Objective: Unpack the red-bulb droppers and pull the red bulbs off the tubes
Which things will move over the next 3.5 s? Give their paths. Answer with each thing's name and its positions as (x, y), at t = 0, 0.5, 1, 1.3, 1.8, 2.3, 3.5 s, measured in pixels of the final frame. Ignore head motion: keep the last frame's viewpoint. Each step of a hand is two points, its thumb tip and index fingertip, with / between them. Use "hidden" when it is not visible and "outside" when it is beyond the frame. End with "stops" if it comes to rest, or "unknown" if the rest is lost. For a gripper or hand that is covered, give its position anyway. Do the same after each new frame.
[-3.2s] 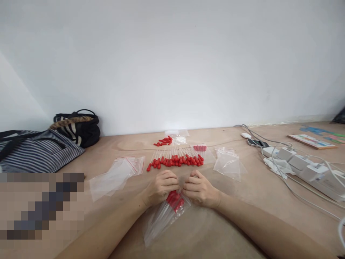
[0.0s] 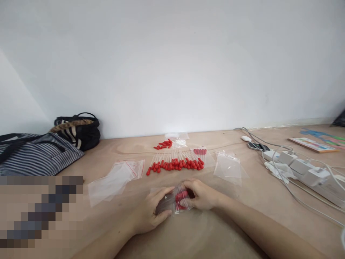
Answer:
bunch of red-bulb droppers: (179, 196) (184, 187) (203, 159) (178, 158) (166, 163) (168, 163) hidden
bunch of red-bulb droppers: hidden (176, 203) (174, 200) (174, 201) (170, 204) (171, 204) (196, 169)
left hand: (168, 212)/(174, 190) (168, 210)/(174, 191) (166, 209)/(172, 192) (166, 208)/(173, 192) (163, 212)/(169, 196) (163, 211)/(169, 195) (164, 205)/(169, 192)
right hand: (182, 206)/(182, 197) (186, 192)/(184, 188) (210, 160)/(207, 157) (178, 156)/(174, 154) (161, 169)/(164, 164) (184, 183)/(184, 185) (208, 167)/(205, 164)

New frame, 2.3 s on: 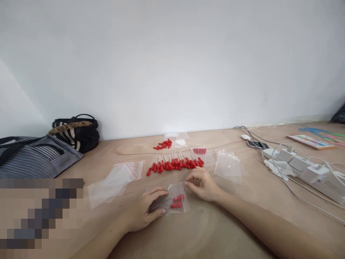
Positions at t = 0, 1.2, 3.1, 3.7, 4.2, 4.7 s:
clear zip bag: (170, 199) (171, 196) (230, 169) stops
bunch of red-bulb droppers: (172, 204) (196, 168) hidden hidden hidden hidden
clear zip bag: (202, 156) (202, 156) (202, 156) (202, 156) (212, 152) (182, 200)
left hand: (164, 211)/(169, 195) (165, 205)/(170, 192) (160, 192)/(161, 180) (160, 195)/(162, 184) (160, 195)/(162, 185) (166, 189)/(166, 176)
right hand: (184, 183)/(185, 185) (208, 166)/(205, 163) (227, 152)/(228, 149) (208, 152)/(211, 154) (215, 140)/(214, 142) (187, 179)/(191, 185)

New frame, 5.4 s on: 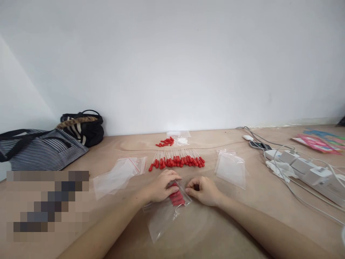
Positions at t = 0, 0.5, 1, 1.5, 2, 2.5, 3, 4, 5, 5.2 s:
clear zip bag: (166, 210) (161, 220) (161, 220) (162, 220) (162, 218) (164, 218) (165, 220) (175, 204) (174, 201) (174, 201)
left hand: (176, 189)/(183, 181) (176, 198)/(180, 199) (177, 196)/(179, 195) (181, 199)/(182, 195) (177, 192)/(177, 192) (176, 188)/(177, 196) (179, 190)/(180, 199) (174, 207)/(181, 183) (173, 199)/(179, 186) (172, 199)/(179, 187)
right hand: (187, 191)/(189, 195) (211, 176)/(211, 173) (194, 181)/(195, 184) (183, 200)/(187, 203) (186, 201)/(182, 192) (188, 196)/(178, 198) (185, 197)/(182, 200) (193, 192)/(192, 199) (187, 202)/(186, 196) (188, 203)/(185, 192)

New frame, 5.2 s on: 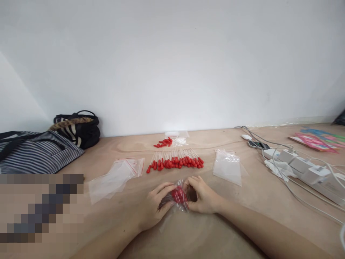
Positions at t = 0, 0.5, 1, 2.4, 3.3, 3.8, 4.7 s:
bunch of red-bulb droppers: hidden (180, 195) (189, 193) (202, 158) stops
bunch of red-bulb droppers: hidden hidden (175, 194) (174, 198) (173, 196) (178, 197) (182, 196)
right hand: (187, 206)/(184, 194) (185, 208)/(180, 192) (198, 201)/(194, 190) (208, 162)/(203, 160) (186, 204)/(184, 193) (183, 209)/(184, 193) (191, 206)/(188, 194)

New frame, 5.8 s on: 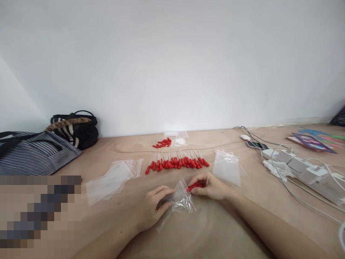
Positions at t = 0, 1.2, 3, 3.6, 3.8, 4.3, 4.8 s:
clear zip bag: (175, 203) (174, 203) (230, 165) stops
bunch of red-bulb droppers: (186, 191) (205, 160) (212, 161) stops
red-bulb dropper: hidden (149, 166) (149, 166) (149, 166) (149, 166) (151, 165) (168, 172)
left hand: (169, 202)/(176, 194) (167, 202)/(174, 193) (170, 209)/(176, 193) (165, 203)/(170, 190) (166, 205)/(170, 191) (163, 170)/(164, 168) (157, 180)/(160, 178)
right hand: (191, 193)/(189, 190) (203, 161)/(203, 159) (232, 150)/(236, 145) (187, 216)/(175, 193) (186, 212)/(175, 193) (186, 206)/(177, 193) (188, 185)/(183, 174)

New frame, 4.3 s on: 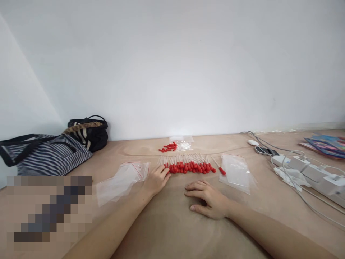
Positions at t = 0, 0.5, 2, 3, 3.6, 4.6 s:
red-bulb dropper: (158, 168) (175, 175) (181, 189) (153, 168) hidden (155, 170)
left hand: (169, 173)/(171, 172) (165, 183)/(167, 181) (176, 187)/(176, 192) (156, 170)/(156, 170) (167, 162)/(165, 168) (156, 163)/(153, 168)
right hand: (193, 212)/(184, 197) (195, 189)/(190, 178) (189, 189)/(189, 192) (192, 181)/(189, 181) (187, 189)/(184, 180) (190, 191)/(188, 192)

